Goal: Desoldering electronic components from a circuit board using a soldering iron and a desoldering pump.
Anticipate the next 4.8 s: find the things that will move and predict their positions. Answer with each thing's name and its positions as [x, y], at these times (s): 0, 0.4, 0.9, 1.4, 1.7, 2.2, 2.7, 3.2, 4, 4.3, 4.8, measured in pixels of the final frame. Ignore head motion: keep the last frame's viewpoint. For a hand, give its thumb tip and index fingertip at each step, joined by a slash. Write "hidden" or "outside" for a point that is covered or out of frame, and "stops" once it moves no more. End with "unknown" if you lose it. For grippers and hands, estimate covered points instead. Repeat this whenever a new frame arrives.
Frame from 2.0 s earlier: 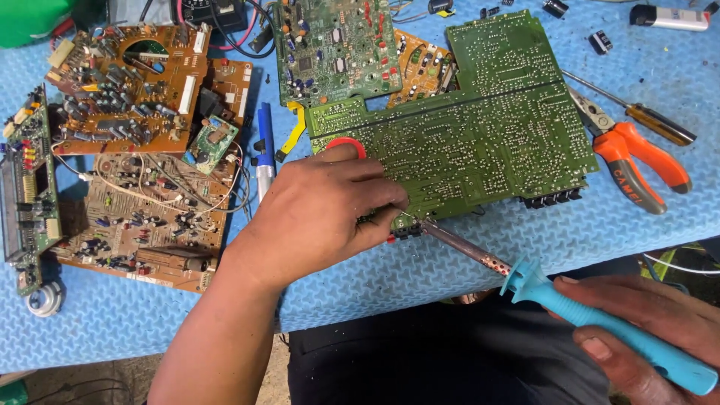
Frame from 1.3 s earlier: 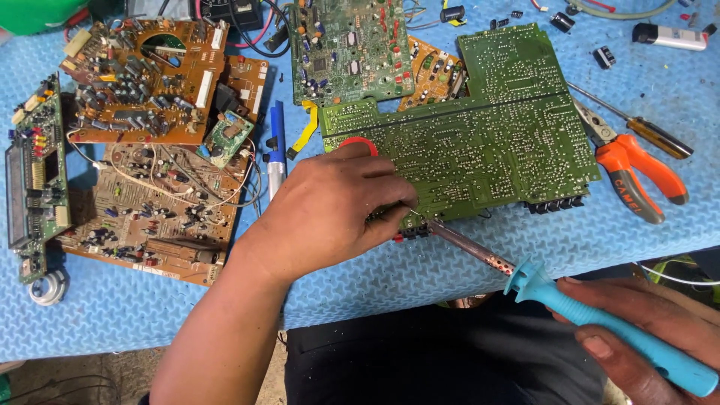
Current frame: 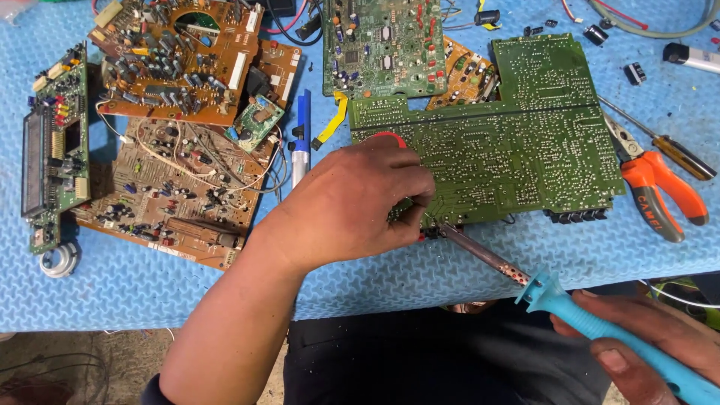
soldering iron with light blue handle: [556, 301] [555, 302] [553, 300] [553, 300] [551, 300] [551, 300] [552, 300] [544, 303] [538, 303] stops
left hand: [415, 220]/[411, 213] [415, 218]/[410, 213] [416, 221]/[410, 215] [415, 230]/[410, 217] [416, 224]/[410, 216] [419, 209]/[416, 212] [409, 200]/[410, 204] [402, 219]/[401, 214] stops
right hand: [596, 345]/[574, 297] [596, 343]/[574, 296] [596, 345]/[573, 297] [596, 347]/[573, 297] [595, 346]/[571, 295] [594, 349]/[571, 296] [596, 348]/[571, 296] [589, 351]/[562, 300] [583, 347]/[559, 296] stops

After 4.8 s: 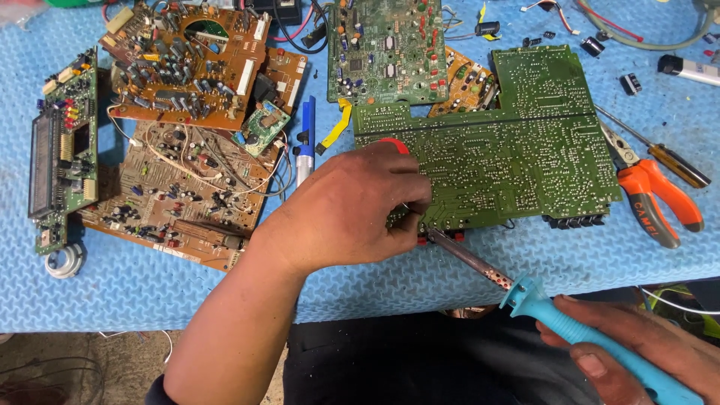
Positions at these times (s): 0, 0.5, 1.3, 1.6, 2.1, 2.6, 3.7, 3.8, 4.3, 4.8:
soldering iron with light blue handle: [539, 306] [540, 307] [634, 295] [646, 306] [653, 295] [649, 303] [582, 314] stops
blue and silver desoldering pump: [305, 156] [305, 156] [305, 156] [305, 156] [305, 156] [322, 172] [403, 57] [408, 61] [405, 68] [434, 80]
red spool of solder wire: [391, 144] [393, 152] [394, 167] [388, 144] [393, 143] stops
left hand: [409, 222]/[409, 218] [412, 188]/[420, 185] [400, 196]/[429, 153] [397, 158]/[410, 139] [363, 146]/[351, 121] [311, 204]/[305, 171] [425, 0]/[431, 6] [433, 5]/outside [409, 32]/[422, 21] [445, 57]/[460, 24]
right hand: [581, 349]/[557, 299] [579, 348]/[559, 301] [690, 341]/[671, 293] [691, 347]/[680, 301] [623, 322]/[620, 296] [692, 338]/[669, 295] [622, 353]/[611, 304] [621, 355]/[610, 306] [629, 346]/[605, 307] [619, 344]/[602, 304]

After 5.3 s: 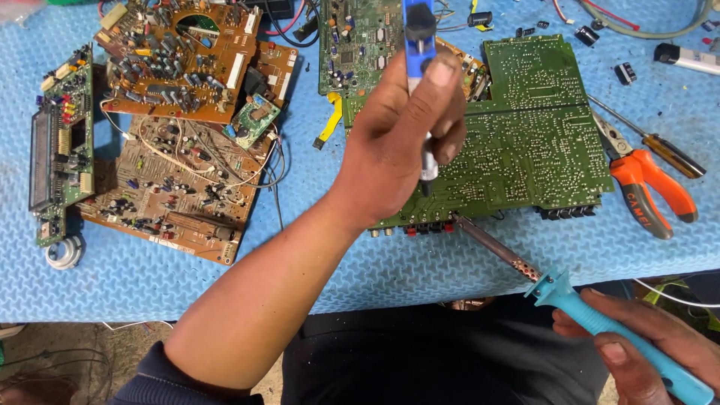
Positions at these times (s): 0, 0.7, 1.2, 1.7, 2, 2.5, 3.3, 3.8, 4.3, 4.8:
soldering iron with light blue handle: [565, 297] [563, 297] [564, 297] [562, 301] [589, 295] [553, 300] stops
blue and silver desoldering pump: [421, 79] [470, 115] [487, 133] [488, 135] [345, 38] [332, 44] [379, 60] [384, 113] [374, 103] [437, 102]
left hand: [447, 70]/[453, 91] [491, 125]/[493, 139] [510, 151]/[514, 152] [509, 152]/[510, 155] outside/[375, 7] outside/[354, 5] [399, 31]/[415, 19] [351, 52]/[398, 137] [373, 55]/[394, 98] [467, 102]/[469, 106]
right hand: [598, 332]/[583, 293] [598, 333]/[584, 292] [599, 332]/[582, 293] [603, 335]/[587, 296] [645, 336]/[623, 292] [600, 336]/[580, 296] [588, 330]/[574, 295] [590, 326]/[579, 291] stops

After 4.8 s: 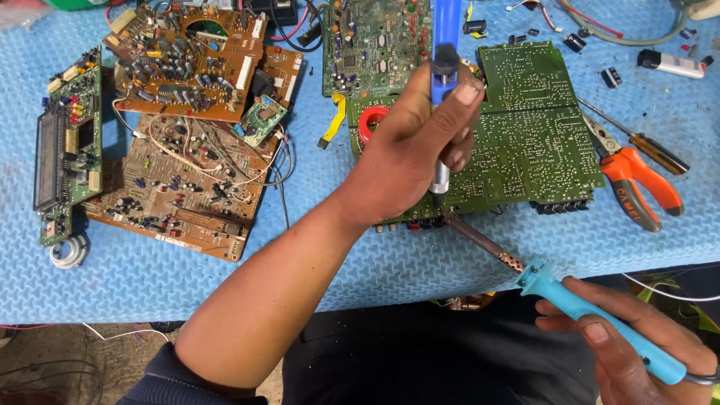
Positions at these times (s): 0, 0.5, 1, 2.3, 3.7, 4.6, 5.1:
soldering iron with light blue handle: [548, 288] [547, 287] [547, 288] [534, 286] stops
blue and silver desoldering pump: [444, 96] [457, 106] [489, 134] [356, 60] [408, 72] [413, 104] [372, 94]
left hand: [471, 97]/[472, 102] [486, 115]/[485, 118] [515, 153]/[506, 151] [346, 9]/[377, 44] [431, 63]/[440, 59] [401, 55]/[428, 129] [372, 48]/[394, 70]
right hand: [587, 317]/[575, 282] [585, 317]/[573, 281] [585, 317]/[572, 281] [579, 312]/[564, 277] [572, 317]/[560, 282] stops

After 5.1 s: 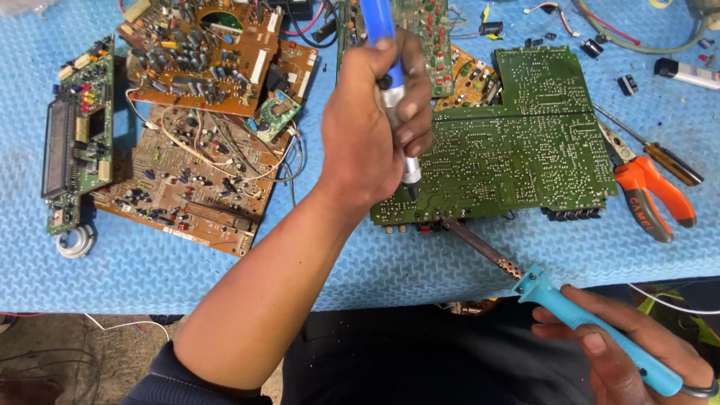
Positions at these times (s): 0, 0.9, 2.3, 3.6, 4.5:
blue and silver desoldering pump: [391, 92] [473, 100] [380, 58] [413, 63] [482, 111]
left hand: [395, 45]/[415, 68] [505, 114]/[499, 119] [406, 36]/[406, 18] [425, 33]/[442, 30] [511, 133]/[524, 106]

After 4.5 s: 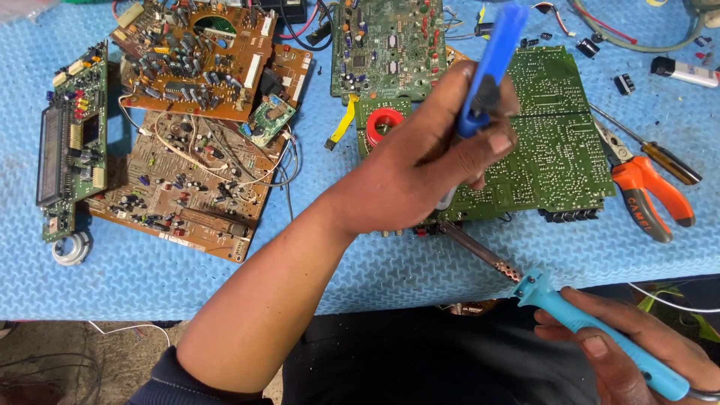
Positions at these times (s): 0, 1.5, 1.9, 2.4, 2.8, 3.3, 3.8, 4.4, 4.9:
soldering iron with light blue handle: [544, 297] [532, 297] [531, 297] [533, 297] [534, 297] [532, 297] [532, 297] [535, 300] [662, 271]
blue and silver desoldering pump: [472, 118] [338, 76] [359, 65] [320, 79] [327, 63] [420, 81] [452, 108] [454, 114] [395, 104]
left hand: [501, 139]/[514, 113] outside/[368, 59] [355, 3]/[373, 26] outside/[337, 70] [309, 5]/[323, 47] [449, 73]/[458, 31] [484, 119]/[492, 99] [478, 131]/[500, 92] [435, 134]/[427, 100]
right hand: [581, 324]/[571, 292] [571, 333]/[554, 294] [569, 333]/[551, 294] [571, 330]/[553, 294] [570, 330]/[552, 293] [570, 330]/[553, 295] [564, 324]/[553, 292] [579, 335]/[561, 297] outside/[663, 287]

